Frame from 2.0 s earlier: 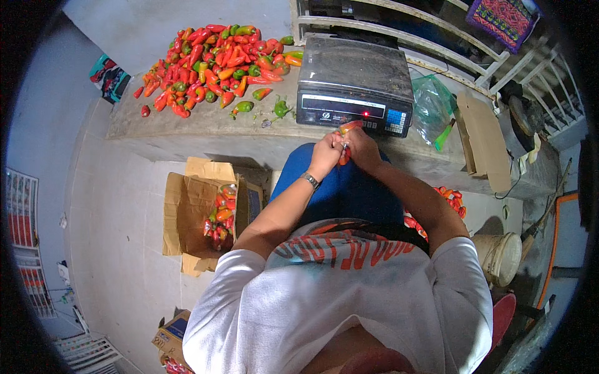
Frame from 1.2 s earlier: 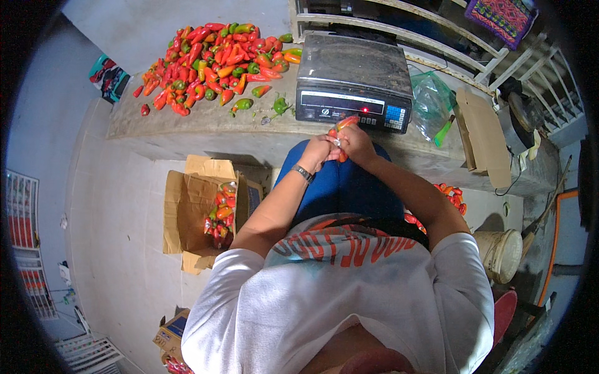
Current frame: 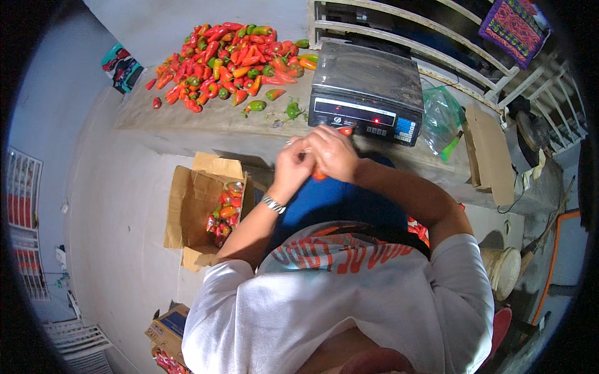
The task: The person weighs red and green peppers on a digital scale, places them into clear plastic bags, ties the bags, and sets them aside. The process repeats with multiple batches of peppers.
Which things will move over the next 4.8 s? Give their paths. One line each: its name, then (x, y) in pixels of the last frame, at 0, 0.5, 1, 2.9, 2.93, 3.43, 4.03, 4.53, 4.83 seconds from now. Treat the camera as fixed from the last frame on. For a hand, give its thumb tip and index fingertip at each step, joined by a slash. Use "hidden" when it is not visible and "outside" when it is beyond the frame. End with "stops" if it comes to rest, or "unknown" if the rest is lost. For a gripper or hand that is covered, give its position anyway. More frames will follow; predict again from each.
filled clear bag of peppers: (329, 152) (213, 218) (228, 212) hidden hidden hidden hidden hidden hidden
long red pepper: hidden hidden hidden (253, 40) (255, 38) (330, 43) (361, 45) (342, 42) (361, 64)
stubby red pepper: hidden hidden hidden hidden hidden (352, 45) (392, 56) (387, 60) (381, 60)
orange-red pepper: hidden hidden hidden (247, 55) (248, 53) (340, 59) (377, 71) (380, 65) (374, 70)
orange-red pepper: hidden hidden hidden hidden hidden (351, 61) (384, 69) stops
left hand: (311, 151)/(312, 147) (205, 212)/(204, 211) (221, 200)/(208, 203) (242, 39)/(240, 36) (246, 37)/(245, 34) (346, 41)/(348, 40) (380, 49)/(377, 45) (351, 36)/(349, 41) (362, 66)/(353, 66)
right hand: (310, 150)/(309, 146) (407, 132)/(418, 121) (412, 141)/(421, 134) (424, 154)/(430, 145) (423, 153)/(429, 144) (419, 146)/(425, 139) (373, 82)/(393, 46) (375, 73)/(390, 56) (370, 77)/(383, 57)

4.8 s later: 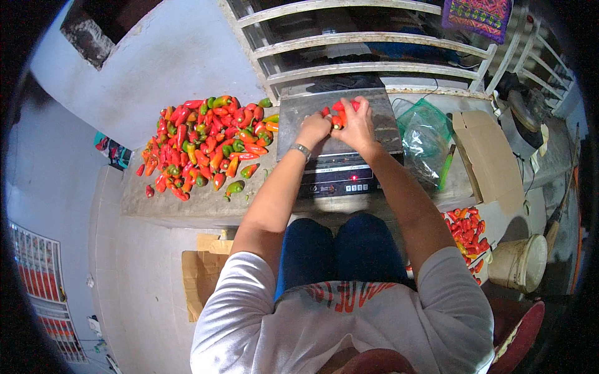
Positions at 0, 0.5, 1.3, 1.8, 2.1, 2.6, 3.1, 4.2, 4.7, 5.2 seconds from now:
long red pepper: (325, 112) (323, 121) (324, 127) stops
stubby red pepper: (343, 106) (341, 108) (335, 116) stops
slender red pepper: hidden hidden (360, 121) (360, 121) (360, 121) (360, 121) (360, 121) (358, 121) (401, 101) (380, 113)
elongated light green pepper: hidden hidden hidden hidden hidden (168, 173) (191, 162) (305, 122) (305, 123) (310, 125)
left hand: (326, 115)/(318, 115) (327, 137)/(323, 115) (241, 201)/(235, 192) (236, 147)/(232, 142) (204, 148)/(195, 146) (182, 175)/(174, 168) (184, 172)/(191, 164) (310, 128)/(296, 123) (310, 129)/(297, 123) (314, 132)/(302, 124)
right hand: (336, 128)/(343, 100) (343, 115)/(346, 102) (435, 170)/(444, 161) (438, 174)/(445, 165) (440, 175)/(446, 166) (446, 174)/(451, 166) (441, 175)/(449, 167) (359, 133)/(364, 109) (401, 111)/(408, 102) (383, 124)/(387, 114)

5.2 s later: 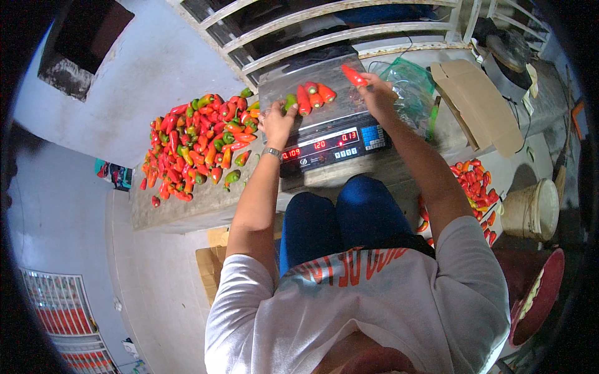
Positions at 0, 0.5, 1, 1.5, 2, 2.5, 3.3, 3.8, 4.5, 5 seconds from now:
slender red pepper: (355, 77) (341, 88) (340, 90) (342, 88) (260, 155) hidden hidden hidden hidden hidden
small dark green pepper: hidden hidden hidden hidden hidden hidden (223, 117) (298, 97) (296, 92) (296, 92)
left hand: (296, 108)/(283, 103) (281, 107)/(273, 103) (278, 110)/(271, 105) (278, 116)/(273, 112) (253, 145)/(260, 140) (188, 143)/(185, 137) (219, 116)/(225, 113) (291, 87)/(286, 95) (279, 83)/(277, 92) (289, 146)/(289, 138)
right hand: (360, 87)/(363, 76) (343, 93)/(349, 78) (343, 92)/(351, 78) (345, 97)/(348, 81) (307, 140)/(300, 116) (351, 199)/(343, 183) (345, 195)/(344, 181) (343, 193)/(342, 181) (342, 190)/(342, 180) (401, 120)/(406, 116)

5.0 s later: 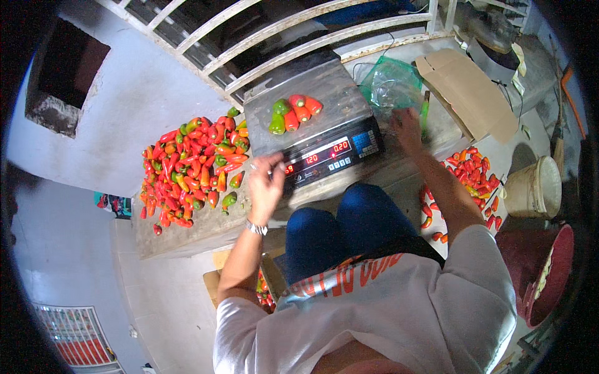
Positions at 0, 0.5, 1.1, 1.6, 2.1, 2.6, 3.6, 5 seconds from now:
clear plastic bag: (395, 92) (388, 92) (330, 51) (302, 148) (288, 169) (293, 176) (300, 223) (304, 226)
left hand: (280, 167)/(278, 159) (317, 221)/(318, 214) (323, 197)/(294, 166) (294, 210)/(297, 208) (259, 211)/(263, 209) (258, 218)/(257, 214) (303, 219)/(309, 217) (291, 214)/(292, 216)
right hand: (390, 121)/(395, 116) (396, 85)/(395, 85) (333, 101)/(332, 99) (319, 59)/(318, 76) (325, 97)/(325, 104) (327, 111)/(338, 115) (296, 221)/(294, 207) (321, 229)/(311, 219)

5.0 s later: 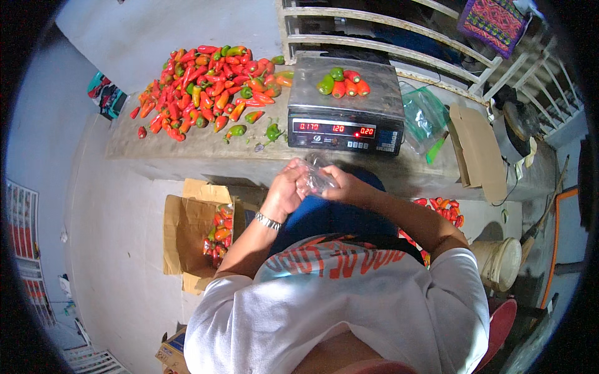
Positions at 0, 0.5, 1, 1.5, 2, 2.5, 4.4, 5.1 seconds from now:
stubby red pepper: (352, 76) (352, 76) (352, 76) (352, 76) (352, 76) hidden (342, 76) (334, 61)
elongated light green pepper: (326, 85) (326, 85) (326, 85) (326, 85) (315, 83) (319, 59) (318, 78) (313, 79)
small dark green pepper: (337, 74) (337, 74) (337, 74) (337, 74) (328, 59) (317, 43) (312, 89) (304, 93)
clear plastic bag: (316, 176) (319, 175) (315, 171) (343, 168) (339, 160) (313, 93) (318, 87) (314, 82)
left hand: (304, 162)/(305, 164) (304, 158)/(304, 156) (301, 167)/(309, 158) (323, 174)/(331, 165) (321, 169)/(323, 153) (297, 103)/(297, 88) (308, 82)/(312, 77) (301, 80)/(312, 64)
right hand: (327, 187)/(319, 177) (331, 176)/(324, 170) (338, 178)/(325, 166) (346, 80)/(346, 72) (320, 93)/(322, 72) (322, 75)/(317, 55) (332, 83)/(350, 72) (343, 60)/(336, 58)

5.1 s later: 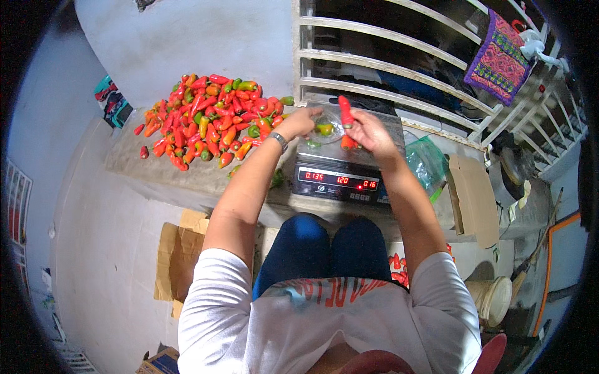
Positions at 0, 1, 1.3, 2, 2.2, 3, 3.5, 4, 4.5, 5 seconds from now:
long red pepper: (347, 141) (347, 141) (347, 141) (347, 141) (347, 141) (347, 143) (359, 107) (325, 128) (330, 125) hidden
stubby red pepper: (345, 111) (323, 129) (316, 132) (317, 141) (316, 139) (316, 145) stops
orange-red pepper: (359, 140) (359, 140) (359, 140) (359, 140) (359, 140) (359, 140) (359, 140) (362, 134) (365, 128) (316, 122)
orange-red pepper: hidden (374, 139) (373, 121) (320, 130) (320, 128) (320, 130) (320, 130) hidden hidden hidden
left hand: (312, 128)/(324, 112) (306, 122)/(320, 103) (310, 112)/(324, 92) (302, 118)/(313, 100) (302, 114)/(314, 95) (307, 122)/(318, 100) (311, 123)/(320, 104) (307, 121)/(317, 101) stops
right hand: (354, 111)/(347, 108) (368, 132)/(375, 121) (374, 124)/(378, 113) (329, 110)/(325, 104) (353, 125)/(361, 124) (340, 136)/(350, 128) (360, 107)/(357, 103) (332, 115)/(325, 108) (357, 133)/(364, 127) (324, 126)/(321, 118)

